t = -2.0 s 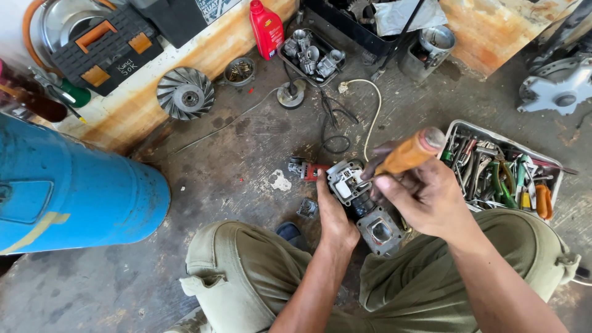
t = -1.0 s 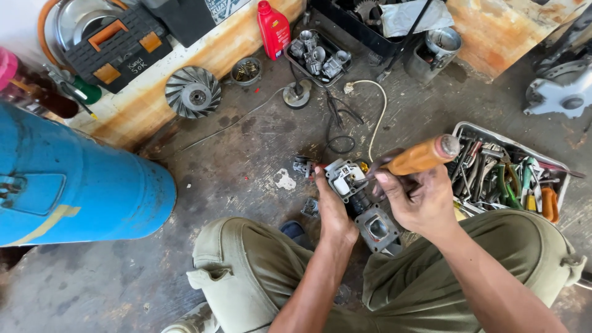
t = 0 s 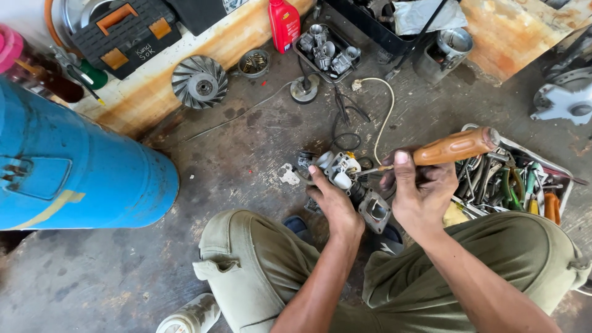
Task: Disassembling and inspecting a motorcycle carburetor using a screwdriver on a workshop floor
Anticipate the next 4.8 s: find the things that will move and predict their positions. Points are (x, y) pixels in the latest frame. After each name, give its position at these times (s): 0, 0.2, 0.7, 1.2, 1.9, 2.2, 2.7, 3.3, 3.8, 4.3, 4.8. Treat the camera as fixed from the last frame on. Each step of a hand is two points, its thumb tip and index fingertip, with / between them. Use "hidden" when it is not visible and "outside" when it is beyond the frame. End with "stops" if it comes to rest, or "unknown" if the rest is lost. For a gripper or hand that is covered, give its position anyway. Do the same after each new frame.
metal carburetor body with square flange: (355, 190) (355, 189) (353, 189) (307, 160) (286, 163) (290, 161) (304, 166) (320, 172) (325, 163) (333, 164) (335, 165)
orange-handled screwdriver: (435, 154) (434, 154) (435, 155) (432, 102) (379, 187) (364, 211) stops
gray metal carburetor float bowl: (313, 205) (313, 205) (313, 205) hidden hidden hidden hidden (387, 120) (407, 129) (407, 127) (396, 129)
left hand: (313, 161)/(310, 180) (310, 161)/(308, 182) (311, 158)/(310, 178) (256, 147)/(277, 132) (229, 135)/(253, 133) (233, 131)/(259, 128) (254, 135)/(278, 131) (274, 136)/(308, 135) (283, 147)/(290, 138) (289, 139)/(300, 135) (295, 139)/(305, 140)
right hand: (405, 154)/(410, 157) (404, 155)/(411, 158) (403, 157)/(409, 158) (405, 103)/(407, 106) (349, 203)/(351, 199) (321, 196)/(324, 184) (322, 165)/(330, 156) (404, 132)/(411, 134) (367, 170)/(399, 104) (373, 172)/(395, 111) (390, 155)/(394, 129)

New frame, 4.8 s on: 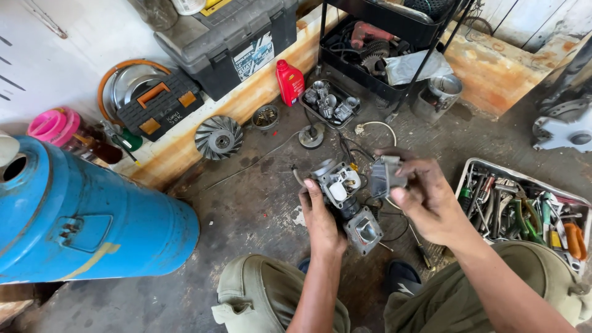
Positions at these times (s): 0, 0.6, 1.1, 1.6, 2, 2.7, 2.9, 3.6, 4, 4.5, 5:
metal carburetor body with square flange: (346, 201) (348, 196) (344, 189) (343, 189) (343, 188) (346, 188) (347, 189) (330, 190) (308, 194) (320, 190) (326, 191)
gray metal carburetor float bowl: (387, 178) (382, 186) (382, 178) (385, 176) (380, 180) (375, 182) (374, 185) (358, 191) (306, 177) (320, 172) (321, 175)
left hand: (309, 180)/(318, 179) (319, 179)/(313, 179) (332, 178)/(309, 178) (327, 177)/(305, 179) (331, 177)/(306, 180) (336, 177)/(308, 179) (338, 178)/(308, 180) (358, 185)/(299, 172) (298, 168)/(269, 181) (311, 163)/(288, 175) (308, 171)/(312, 168)
right hand: (393, 191)/(394, 168) (379, 210)/(380, 171) (384, 203)/(380, 165) (388, 199)/(384, 161) (381, 204)/(378, 161) (378, 206)/(375, 164) (376, 205)/(374, 165) (342, 206)/(344, 170) (341, 229)/(338, 219) (348, 256)/(346, 246) (342, 248)/(343, 241)

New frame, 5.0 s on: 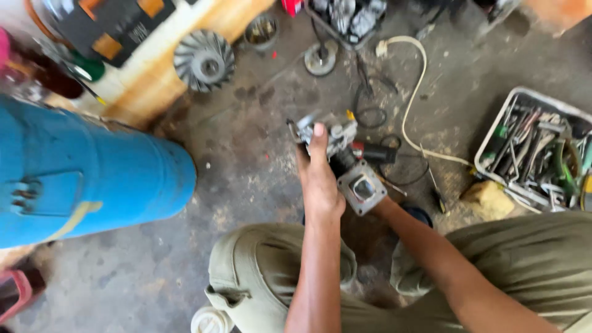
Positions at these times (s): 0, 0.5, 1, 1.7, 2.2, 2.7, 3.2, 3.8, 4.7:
metal carburetor body with square flange: (340, 158) (352, 184) (376, 203) (381, 204) (387, 209) (392, 211) (393, 212) (371, 182) (356, 174)
gray metal carburetor float bowl: (335, 135) (342, 161) (375, 187) (384, 191) (389, 197) (397, 203) (392, 193) (363, 164) (358, 159)
left hand: (317, 133)/(323, 123) (303, 148)/(346, 149) (350, 172)/(351, 151) (365, 177)/(346, 155) (376, 182)/(350, 157) (397, 190)/(354, 152) (384, 178)/(364, 159) (321, 165)/(334, 157) (317, 164)/(324, 159)
right hand: (353, 199)/(354, 191) (361, 157)/(365, 155) (436, 150)/(428, 142) (417, 187)/(415, 177) (423, 195)/(416, 191) (421, 188)/(416, 180) (463, 169)/(442, 155) (393, 217)/(387, 208) (373, 201)/(369, 196)

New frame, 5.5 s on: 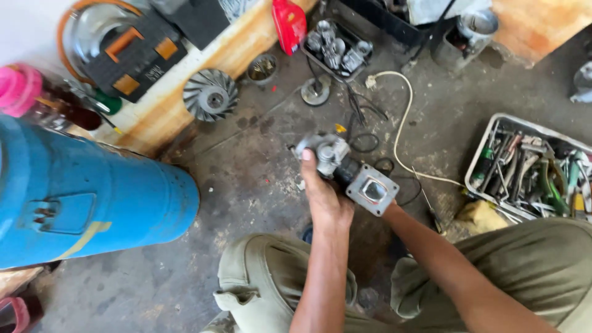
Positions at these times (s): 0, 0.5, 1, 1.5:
metal carburetor body with square flange: (344, 169) (363, 177) (387, 189) (390, 187)
orange-handled screwdriver: hidden (431, 95) (456, 138) (434, 144)
gray metal carburetor float bowl: (329, 153) (354, 155) (379, 165) (381, 164)
left hand: (299, 149)/(323, 142) (326, 150)/(324, 152) (351, 159)/(373, 155) (356, 160)/(367, 164)
right hand: (351, 194)/(358, 186) (411, 118)/(427, 102) (429, 165)/(443, 136) (408, 171)/(425, 137)

